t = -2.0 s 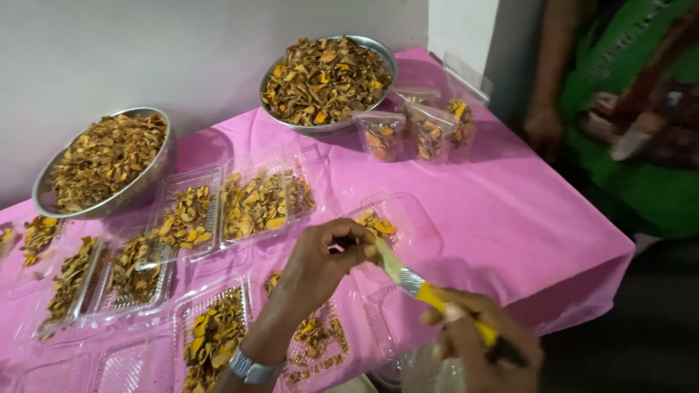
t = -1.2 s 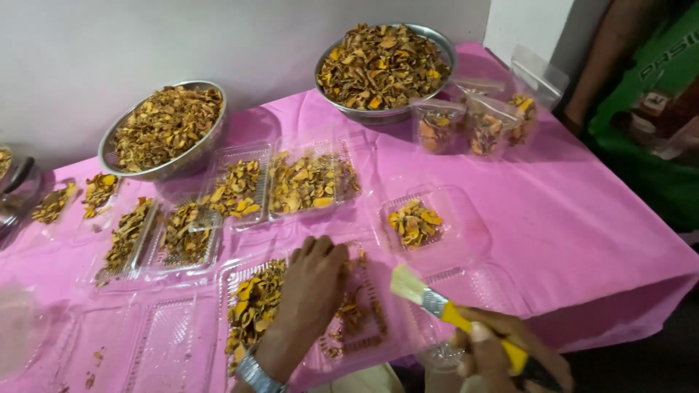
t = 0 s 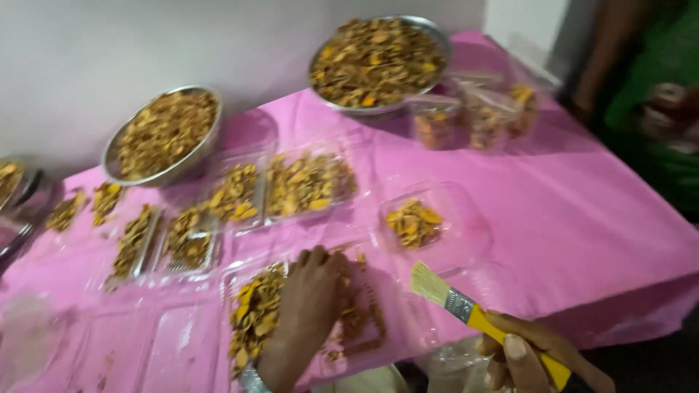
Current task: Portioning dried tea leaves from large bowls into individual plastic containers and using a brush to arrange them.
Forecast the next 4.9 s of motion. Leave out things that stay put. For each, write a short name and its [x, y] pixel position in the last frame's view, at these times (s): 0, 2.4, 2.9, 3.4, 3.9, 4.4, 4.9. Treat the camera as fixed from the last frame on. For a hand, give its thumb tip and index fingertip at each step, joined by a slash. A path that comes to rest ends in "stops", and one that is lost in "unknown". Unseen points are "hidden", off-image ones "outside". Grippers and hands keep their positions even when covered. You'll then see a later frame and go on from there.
yellow-handled paintbrush: [487, 325] [427, 342] [503, 335] [398, 336] [392, 344] [515, 336] [505, 336]
left hand: [340, 281]/[343, 262] [357, 278]/[355, 283] [329, 278]/[335, 277] [329, 297]/[335, 291] [333, 299]/[335, 296] [386, 233]/[397, 233] [360, 259]/[358, 260]
right hand: [519, 328]/[495, 314] [439, 340]/[425, 336] [527, 343]/[496, 323] [410, 355]/[394, 327] [407, 356]/[393, 328] [539, 334]/[512, 318] [522, 332]/[499, 315]

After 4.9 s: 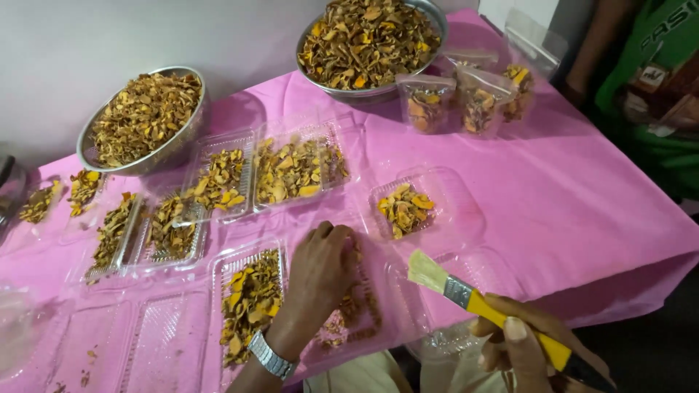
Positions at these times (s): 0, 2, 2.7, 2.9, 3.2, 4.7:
yellow-handled paintbrush: [498, 318] [445, 334] [382, 314] [391, 318] [454, 318] [393, 337]
left hand: [353, 243]/[350, 244] [296, 255]/[308, 246] [316, 266]/[324, 267] [317, 275]/[323, 275] [352, 241]/[356, 236] [326, 290]/[331, 278]
right hand: [516, 313]/[492, 297] [457, 345]/[440, 340] [393, 330]/[373, 308] [400, 328]/[384, 315] [448, 309]/[441, 341] [397, 336]/[378, 330]

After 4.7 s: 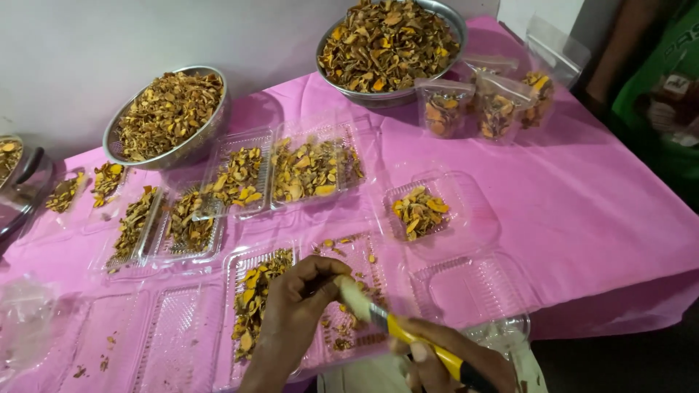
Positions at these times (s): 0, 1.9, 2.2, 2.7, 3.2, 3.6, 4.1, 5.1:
yellow-handled paintbrush: [411, 337] [483, 332] [478, 338] [480, 349] [481, 346] [472, 343] [408, 327] [528, 319]
left hand: [344, 287]/[349, 276] [309, 262]/[324, 245] [305, 259]/[319, 241] [310, 254]/[316, 238] [345, 252]/[346, 241] [354, 257]/[351, 245] [340, 265]/[347, 266] [405, 213]/[410, 223]
right hand: [416, 336]/[395, 330] [507, 346]/[473, 328] [503, 342]/[469, 332] [503, 372]/[474, 338] [506, 371]/[475, 336] [490, 347]/[465, 328] [413, 334]/[399, 309] [552, 319]/[529, 304]

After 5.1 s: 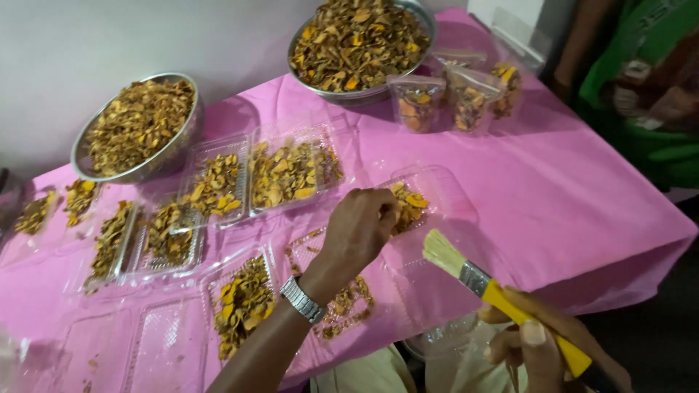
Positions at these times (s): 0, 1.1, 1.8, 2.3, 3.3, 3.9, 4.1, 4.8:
yellow-handled paintbrush: [511, 310] [448, 325] [368, 326] [374, 325] [473, 305] [393, 337] [384, 321] [393, 341]
left hand: [389, 211]/[394, 222] [356, 300]/[346, 287] [317, 269]/[319, 274] [310, 265]/[318, 270] [333, 296]/[324, 278] [325, 279]/[330, 273] [324, 275]/[331, 273] [326, 273]/[327, 277]
right hand: [533, 309]/[512, 295] [464, 326]/[443, 311] [379, 348]/[370, 312] [381, 341]/[369, 306] [493, 312]/[473, 289] [399, 334]/[383, 314] [398, 333]/[389, 303] [399, 341]/[383, 320]

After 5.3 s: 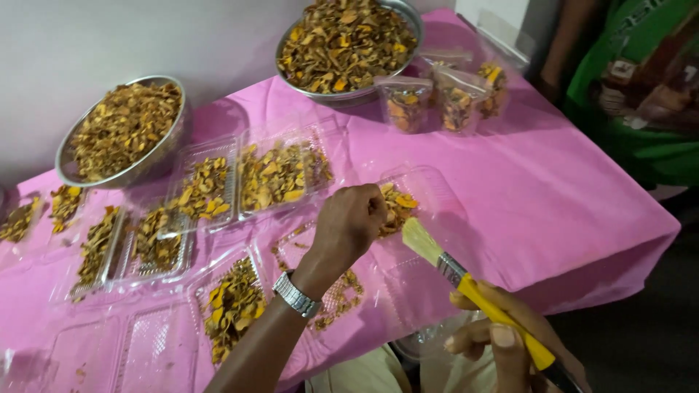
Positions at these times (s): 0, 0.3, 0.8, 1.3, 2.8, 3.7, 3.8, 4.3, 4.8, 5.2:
yellow-handled paintbrush: [485, 305] [477, 305] [433, 317] [386, 313] [435, 313] [417, 319] [411, 319] [367, 318] [492, 290] [496, 296]
left hand: [371, 208]/[379, 220] [313, 253]/[325, 245] [331, 271]/[329, 268] [316, 264]/[310, 264] [311, 276]/[310, 270] [314, 279]/[313, 278] [309, 279]/[311, 276] [309, 269]/[308, 268] [360, 207]/[368, 215] [291, 258]/[301, 268]
right hand: [503, 319]/[481, 285] [500, 322]/[478, 288] [449, 331]/[434, 300] [393, 332]/[381, 296] [450, 335]/[435, 296] [426, 336]/[413, 300] [420, 333]/[406, 299] [376, 328]/[363, 300] [511, 306]/[482, 271] [515, 308]/[491, 276]

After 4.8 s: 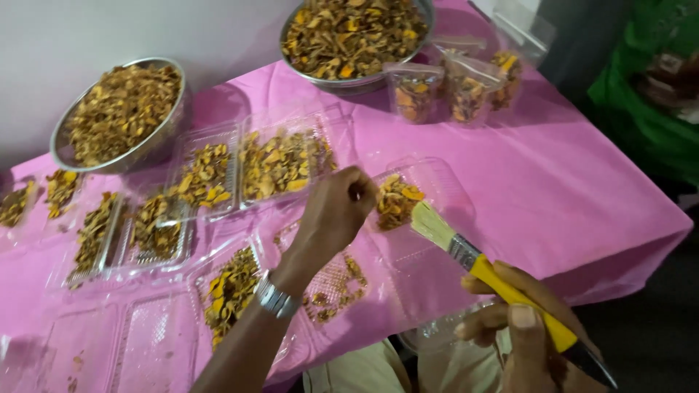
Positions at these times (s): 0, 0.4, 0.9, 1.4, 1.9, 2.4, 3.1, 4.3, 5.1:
yellow-handled paintbrush: [505, 288] [508, 295] [465, 307] [384, 309] [507, 295] [498, 300] [462, 303] [499, 297] [478, 314]
left hand: [367, 200]/[375, 208] [295, 251]/[305, 261] [312, 287]/[315, 286] [319, 269]/[316, 270] [385, 198]/[378, 208] [352, 272]/[346, 263] [334, 270]/[338, 271] [362, 192]/[370, 200] [278, 256]/[288, 241]
right hand: [526, 305]/[493, 269] [529, 307]/[503, 274] [478, 323]/[453, 294] [394, 334]/[378, 299] [530, 313]/[500, 270] [525, 318]/[494, 279] [482, 316]/[454, 284] [522, 311]/[496, 278] [502, 328]/[459, 309]

